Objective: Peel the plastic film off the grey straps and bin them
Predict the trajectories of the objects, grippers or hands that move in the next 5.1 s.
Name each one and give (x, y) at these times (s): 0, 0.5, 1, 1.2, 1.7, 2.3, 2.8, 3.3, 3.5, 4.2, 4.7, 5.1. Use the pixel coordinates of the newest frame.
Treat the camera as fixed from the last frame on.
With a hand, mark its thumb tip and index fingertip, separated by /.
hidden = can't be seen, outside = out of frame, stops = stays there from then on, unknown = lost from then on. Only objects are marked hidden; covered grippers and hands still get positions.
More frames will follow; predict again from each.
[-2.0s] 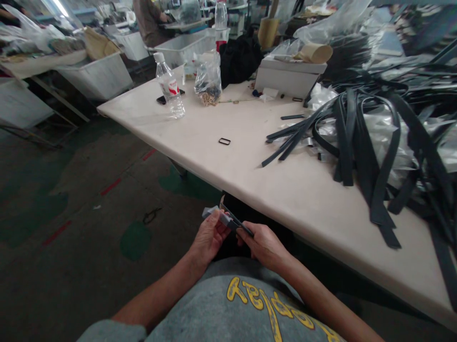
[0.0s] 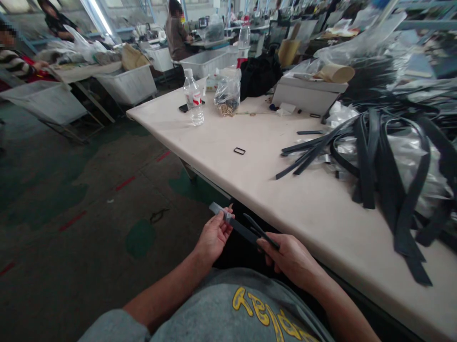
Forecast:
grey strap: (243, 230) (251, 234) (248, 243) (242, 236) (228, 253) (367, 288) outside hidden hidden hidden outside hidden
grey strap: (261, 234) (265, 235) (253, 269) (251, 265) (323, 284) outside outside hidden hidden hidden outside hidden
clear plastic sleeve: (220, 211) (232, 217) (238, 227) (238, 229) (220, 237) (356, 292) outside hidden hidden hidden outside hidden
left hand: (224, 213)/(227, 211) (235, 218)/(239, 218) (238, 227)/(244, 227) (241, 232)/(248, 229) (196, 178)/(200, 173) (308, 273)/(306, 274) outside (365, 338)/(358, 314) (336, 324)/(331, 298) (307, 304)/(307, 288) (307, 305)/(307, 285) (306, 306)/(307, 290)
right hand: (254, 237)/(260, 254) (256, 238)/(262, 255) (259, 251)/(246, 239) (251, 252)/(241, 251) (291, 293)/(280, 299) outside/(432, 277) outside unknown

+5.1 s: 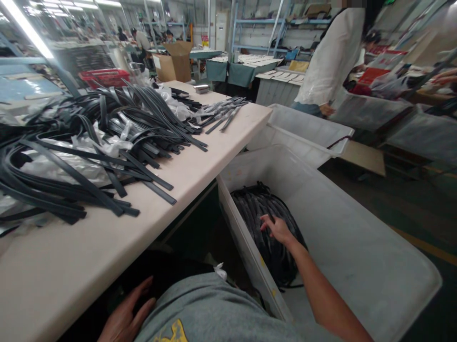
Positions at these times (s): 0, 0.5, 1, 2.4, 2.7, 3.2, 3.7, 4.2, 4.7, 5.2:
grey strap: (272, 219) (140, 263) (102, 278) outside outside (14, 276) outside outside outside outside
grey strap: hidden hidden hidden (8, 294) (19, 282) (51, 248) outside outside outside outside
left hand: (152, 298)/(153, 280) (132, 281)/(139, 263) unknown
right hand: (263, 216)/(260, 221) (131, 302)/(139, 300) (102, 282)/(121, 292) (4, 319)/(19, 327) (4, 313)/(25, 320) (22, 283)/(42, 298) outside outside outside outside

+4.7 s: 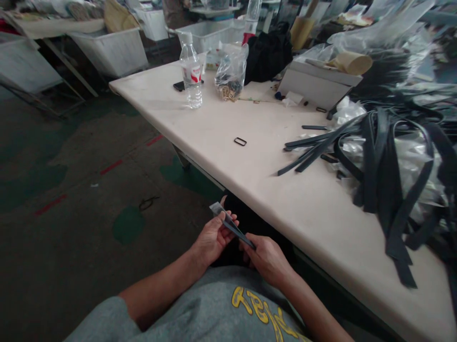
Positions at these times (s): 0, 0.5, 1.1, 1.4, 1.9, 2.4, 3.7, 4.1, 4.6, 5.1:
grey strap: (236, 230) (231, 217) (247, 224) (242, 221) (250, 227) (260, 252) (208, 252) (293, 289) outside hidden
grey strap: (246, 239) (246, 219) (271, 225) (256, 227) (274, 233) (336, 232) (314, 281) (447, 267) outside hidden
clear plastic sleeve: (217, 210) (217, 205) (208, 202) (219, 207) (220, 208) (228, 216) (198, 237) (284, 276) outside hidden
left hand: (223, 213)/(227, 213) (231, 214)/(236, 216) (226, 208)/(230, 209) (232, 210)/(234, 211) (229, 209)/(233, 210) (227, 212)/(233, 213) (173, 180)/(179, 172) (275, 252)/(277, 257) outside outside
right hand: (242, 242)/(241, 252) (246, 226)/(241, 211) (259, 227)/(250, 207) (255, 229)/(247, 209) (264, 236)/(256, 215) (299, 227)/(287, 214) (288, 292)/(277, 298) (394, 271)/(359, 257) outside unknown

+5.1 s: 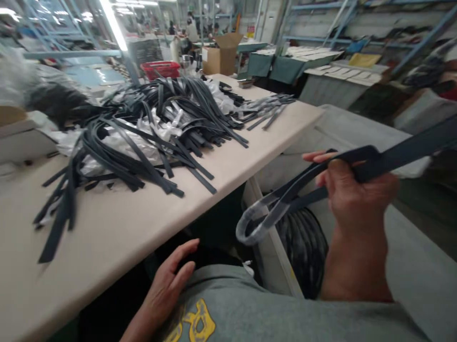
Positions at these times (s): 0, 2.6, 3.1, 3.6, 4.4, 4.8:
grey strap: (400, 154) (228, 156) (228, 155) (229, 155) (214, 163) (125, 287)
clear plastic sleeve: hidden hidden (20, 214) (55, 209) (27, 262) (67, 269)
right hand: (324, 161)/(311, 164) (221, 159)/(221, 165) unknown

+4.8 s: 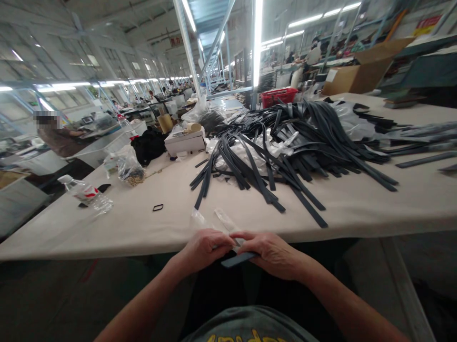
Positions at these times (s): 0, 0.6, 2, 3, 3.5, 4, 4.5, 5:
grey strap: (240, 258) (256, 205) (266, 254) (222, 271) (165, 325) (184, 287) (185, 278) (207, 280)
clear plastic sleeve: (214, 222) (233, 221) (236, 213) (185, 247) outside (153, 295) (171, 283) (178, 279)
left hand: (230, 247)/(236, 251) (250, 248)/(252, 247) (249, 222)/(252, 229) (207, 263)/(209, 259) (145, 341)/(143, 336) (172, 292)/(171, 291) (186, 278)/(186, 278) (179, 278)/(179, 278)
right hand: (246, 258)/(241, 268) (244, 215)/(238, 225) (260, 263)/(264, 296) (244, 281)/(228, 264) (187, 311)/(172, 304) (187, 280)/(178, 270) (193, 274)/(183, 266) (224, 285)/(208, 286)

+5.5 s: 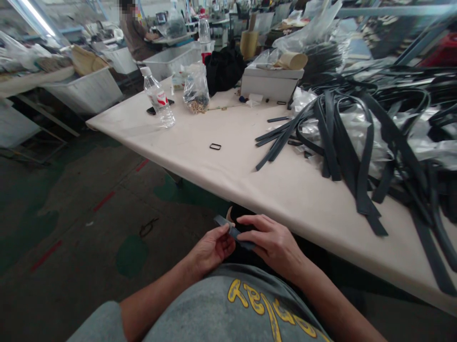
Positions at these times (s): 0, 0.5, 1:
grey strap: (241, 239) (228, 251) (232, 279)
clear plastic sleeve: (226, 223) (218, 244) (221, 270)
left hand: (226, 226)/(230, 226) (177, 210)/(186, 204) (236, 221)/(242, 219)
right hand: (245, 238)/(238, 240) (270, 258)/(261, 271) (306, 240)/(290, 240)

